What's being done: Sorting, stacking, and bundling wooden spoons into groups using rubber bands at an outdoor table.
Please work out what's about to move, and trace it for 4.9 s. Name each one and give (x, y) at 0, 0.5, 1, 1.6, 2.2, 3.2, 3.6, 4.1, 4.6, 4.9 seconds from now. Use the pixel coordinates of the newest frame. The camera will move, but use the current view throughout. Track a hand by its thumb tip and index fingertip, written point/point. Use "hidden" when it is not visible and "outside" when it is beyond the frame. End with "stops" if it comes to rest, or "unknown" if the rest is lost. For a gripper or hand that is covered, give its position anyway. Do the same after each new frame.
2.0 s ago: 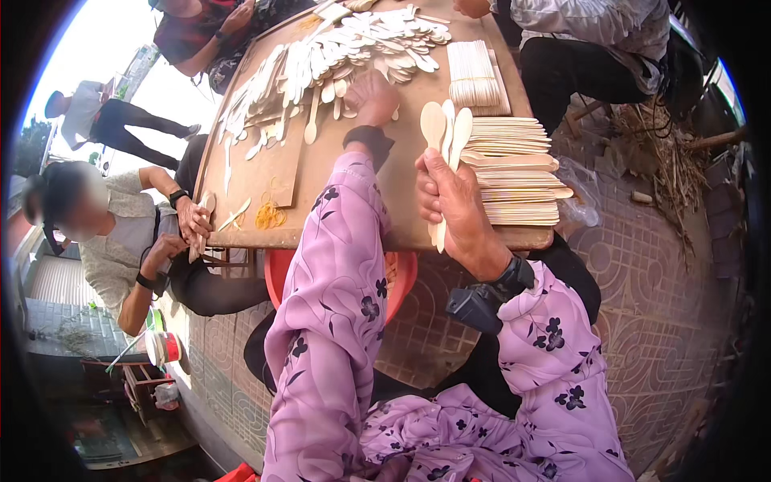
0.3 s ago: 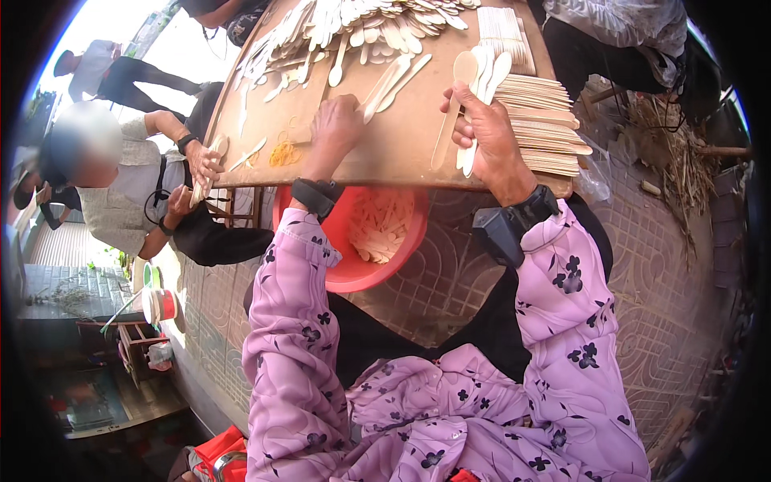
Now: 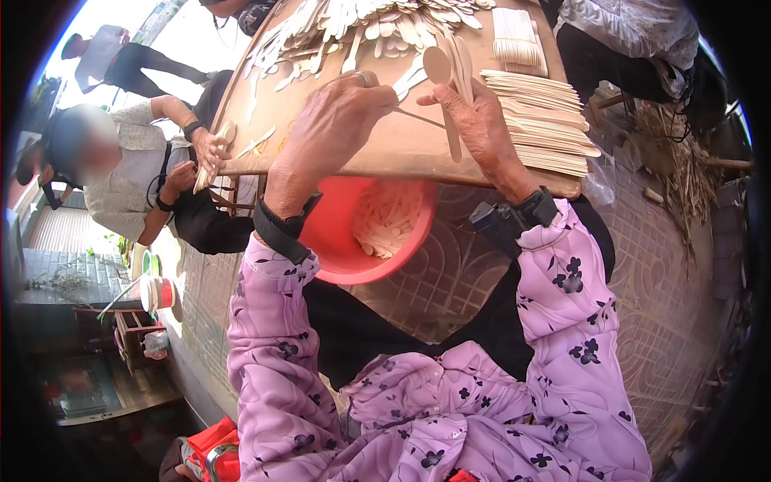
bunch of wooden spoons: (455, 94) (489, 102) (467, 95) (484, 102) (476, 108) (489, 99) (494, 102) (487, 105) (449, 94) (480, 104)
wooden spoon: (406, 76) (397, 84) (421, 107) hidden hidden hidden hidden hidden hidden hidden
wooden spoon: hidden (412, 70) (412, 70) (392, 76) (458, 102) hidden hidden hidden hidden hidden
wooden spoon: hidden hidden hidden hidden hidden hidden hidden (371, 69) (418, 90) hidden
left hand: (381, 99)/(384, 97) (375, 110)/(362, 106) (401, 95)/(387, 94) (381, 90)/(373, 94) (398, 91)/(388, 90) (414, 50)/(409, 55) (431, 44)/(414, 25) (362, 84)/(357, 84) (401, 62)/(406, 41) (366, 78)/(352, 80)
right hand: (441, 87)/(434, 92) (472, 78)/(463, 90) (447, 83)/(440, 97) (468, 78)/(464, 89) (465, 87)/(459, 95) (474, 78)/(457, 92) (496, 72)/(476, 87) (485, 75)/(469, 91) (435, 90)/(435, 104) (466, 79)/(458, 96)

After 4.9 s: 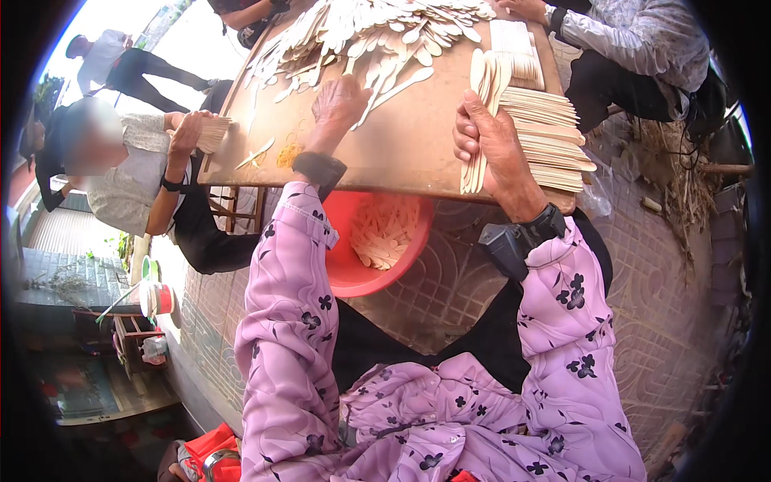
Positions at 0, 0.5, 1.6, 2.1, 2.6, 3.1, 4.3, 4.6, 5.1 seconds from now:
bunch of wooden spoons: (482, 120) (473, 130) (465, 135) (499, 120) (498, 124) (493, 129) (480, 135) stops
wooden spoon: hidden hidden (417, 82) (474, 116) (475, 121) (471, 124) hidden hidden hidden
wooden spoon: (402, 87) (402, 87) (402, 87) (402, 87) (402, 87) (402, 87) (462, 102) hidden hidden
wooden spoon: hidden hidden hidden hidden (379, 79) (380, 97) hidden hidden hidden
left hand: (369, 91)/(355, 93) (355, 108)/(345, 107) (407, 129)/(401, 119) (423, 67)/(418, 57) (386, 107)/(392, 99) (380, 119)/(365, 120) (444, 148)/(441, 134) (440, 111)/(427, 111) (387, 62)/(374, 60)
right hand: (469, 95)/(460, 112) (459, 107)/(452, 117) (439, 121)/(441, 125) (484, 95)/(479, 98) (481, 99)/(477, 104) (478, 102)/(472, 106) (466, 110)/(462, 113) (472, 106)/(471, 112) (467, 111)/(469, 115)

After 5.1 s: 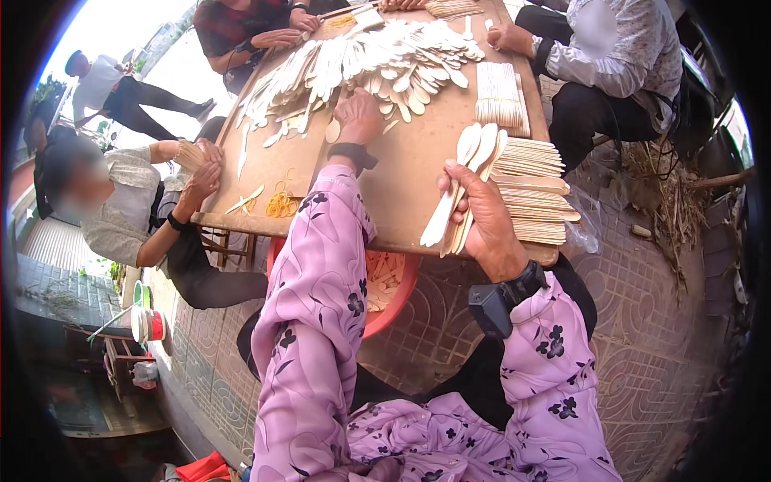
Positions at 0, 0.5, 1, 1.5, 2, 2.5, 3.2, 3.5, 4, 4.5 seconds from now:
left hand: (376, 103)/(363, 101) (349, 181)/(347, 187) (357, 165)/(353, 164) (347, 155)/(347, 157) (362, 156)/(354, 153) (370, 174)/(356, 168) (341, 159)/(341, 162) (354, 169)/(350, 167) (362, 170)/(357, 166) (365, 163)/(357, 161)

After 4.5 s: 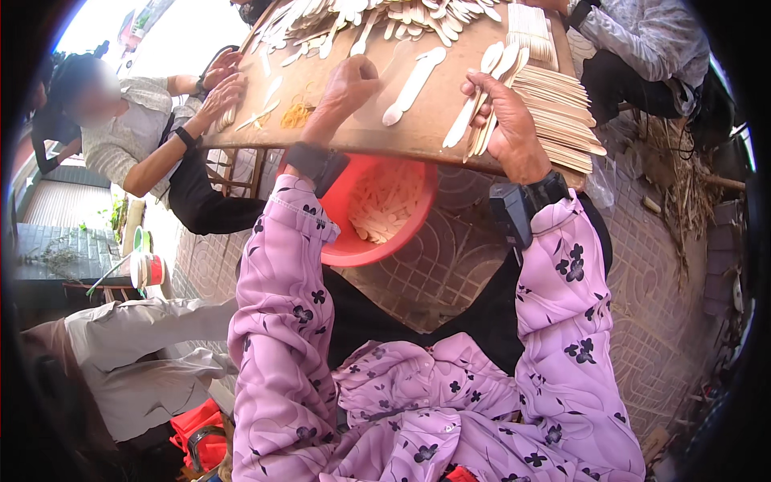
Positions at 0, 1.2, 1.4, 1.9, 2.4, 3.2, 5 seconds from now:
bunch of wooden spoons: (488, 99) (493, 97) (491, 99) (490, 101) (481, 104) (484, 99) (457, 115)
wooden spoon: (388, 70) (368, 53) hidden hidden hidden hidden hidden
wooden spoon: (387, 88) (387, 88) (387, 88) (387, 88) (387, 88) (360, 93) hidden
wooden spoon: (420, 78) (420, 78) (415, 75) (431, 66) hidden hidden hidden
wooden spoon: (406, 93) (406, 93) (406, 93) (406, 93) (406, 93) (406, 93) (419, 151)
left hand: (380, 84)/(372, 82) (373, 79)/(355, 79) (409, 88)/(395, 85) (416, 95)/(406, 93) (473, 112)/(459, 105) (361, 91)/(350, 89) (430, 123)/(437, 118)
right hand: (473, 74)/(473, 77) (478, 72)/(476, 78) (477, 74)/(479, 77) (477, 79)/(472, 81) (470, 82)/(466, 87) (469, 77)/(471, 83) (445, 94)/(427, 108)

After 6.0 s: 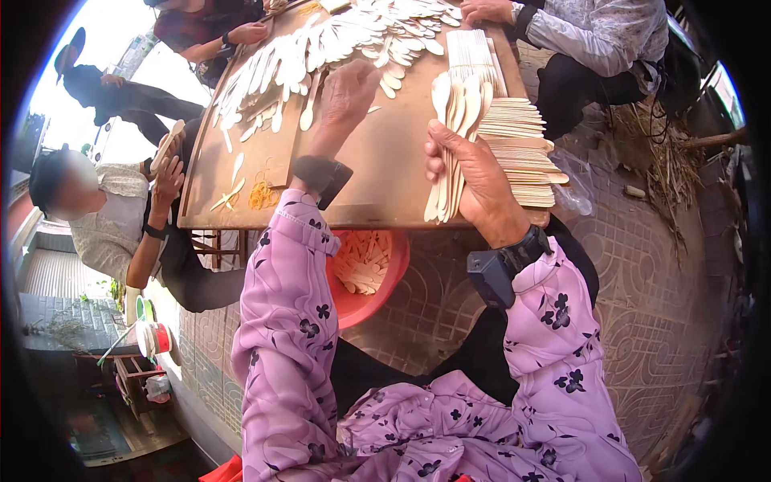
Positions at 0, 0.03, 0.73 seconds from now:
bunch of wooden spoons: (454, 147) (456, 145) (417, 140)
left hand: (374, 73)/(367, 74) (383, 74)/(378, 77) (432, 148)/(400, 97)
right hand: (438, 123)/(431, 130) (438, 122)/(431, 130) (403, 146)/(392, 138)

